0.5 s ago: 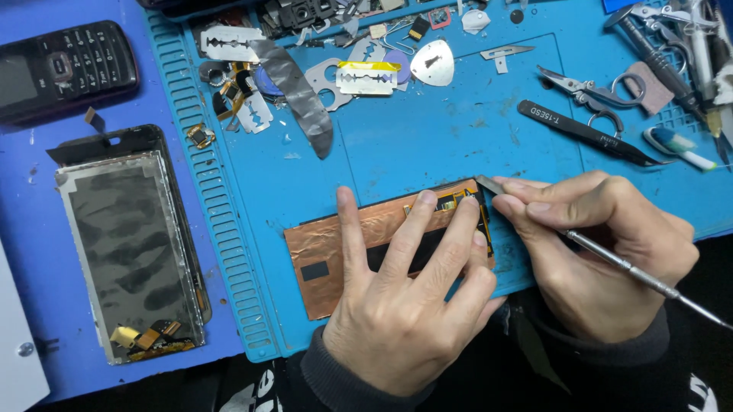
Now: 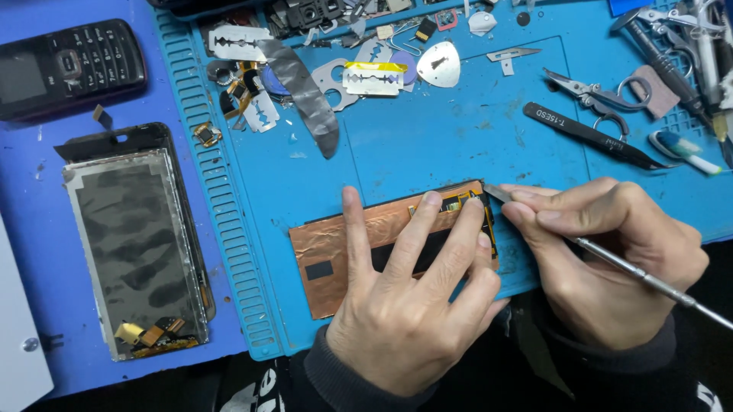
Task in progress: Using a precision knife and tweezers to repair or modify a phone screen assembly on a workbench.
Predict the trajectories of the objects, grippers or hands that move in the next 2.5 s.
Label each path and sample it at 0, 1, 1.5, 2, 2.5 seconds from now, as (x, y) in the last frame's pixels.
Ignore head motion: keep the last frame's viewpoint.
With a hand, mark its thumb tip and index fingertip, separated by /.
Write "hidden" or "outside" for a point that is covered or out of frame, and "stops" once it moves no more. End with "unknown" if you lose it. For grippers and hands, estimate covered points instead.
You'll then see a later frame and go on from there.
silver precision knife: (610, 257) (606, 258) (613, 260) (614, 258) (640, 254)
right hand: (509, 213)/(565, 231) (506, 210)/(553, 230) (510, 219)/(561, 236) (511, 219)/(557, 234) (537, 218)/(597, 233)

